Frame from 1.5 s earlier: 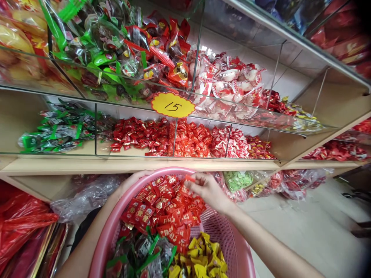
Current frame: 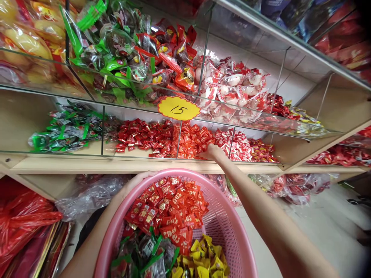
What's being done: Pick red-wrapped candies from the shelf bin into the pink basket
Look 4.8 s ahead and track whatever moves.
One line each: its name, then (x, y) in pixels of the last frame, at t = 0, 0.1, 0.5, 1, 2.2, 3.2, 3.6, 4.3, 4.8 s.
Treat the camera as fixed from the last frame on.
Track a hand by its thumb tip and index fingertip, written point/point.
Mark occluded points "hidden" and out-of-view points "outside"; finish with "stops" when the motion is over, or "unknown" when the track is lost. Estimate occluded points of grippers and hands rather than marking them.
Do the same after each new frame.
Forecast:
red-wrapped candy: hidden hidden (212, 145) (168, 213) hidden hidden hidden hidden hidden
red-wrapped candy: hidden hidden hidden hidden hidden (197, 146) (190, 172) hidden hidden
right hand: (198, 155)/(207, 149) (198, 156)/(207, 149) (209, 151)/(213, 152) (172, 224)/(173, 216) (188, 155)/(194, 151) (195, 147)/(197, 150) (196, 177)/(195, 174) (197, 158)/(197, 161) (200, 151)/(196, 149)

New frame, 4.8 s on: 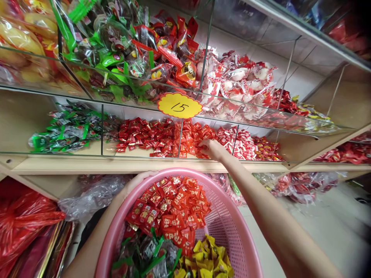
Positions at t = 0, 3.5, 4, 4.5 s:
red-wrapped candy: hidden (201, 158) (173, 201) hidden
right hand: (203, 151)/(199, 148) (205, 162)/(199, 158) (183, 205)/(179, 206) (203, 158)/(196, 155)

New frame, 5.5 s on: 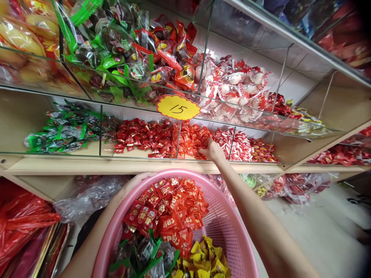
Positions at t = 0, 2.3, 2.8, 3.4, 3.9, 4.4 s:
red-wrapped candy: hidden hidden hidden (216, 148) (199, 215) (194, 213)
right hand: (201, 149)/(205, 144) (211, 176)/(209, 174) (202, 151)/(203, 154) (217, 147)/(216, 150) (204, 210)/(208, 213) (199, 208)/(203, 209)

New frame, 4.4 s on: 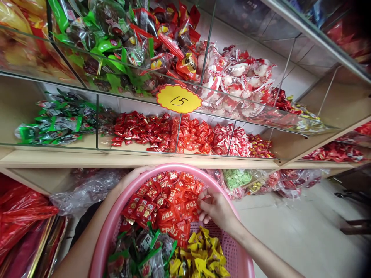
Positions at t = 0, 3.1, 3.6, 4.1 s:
red-wrapped candy: (192, 205) (190, 201) (188, 199) (191, 200)
right hand: (197, 201)/(201, 202) (196, 203)/(192, 205) (195, 202)/(189, 203) (199, 205)/(200, 205)

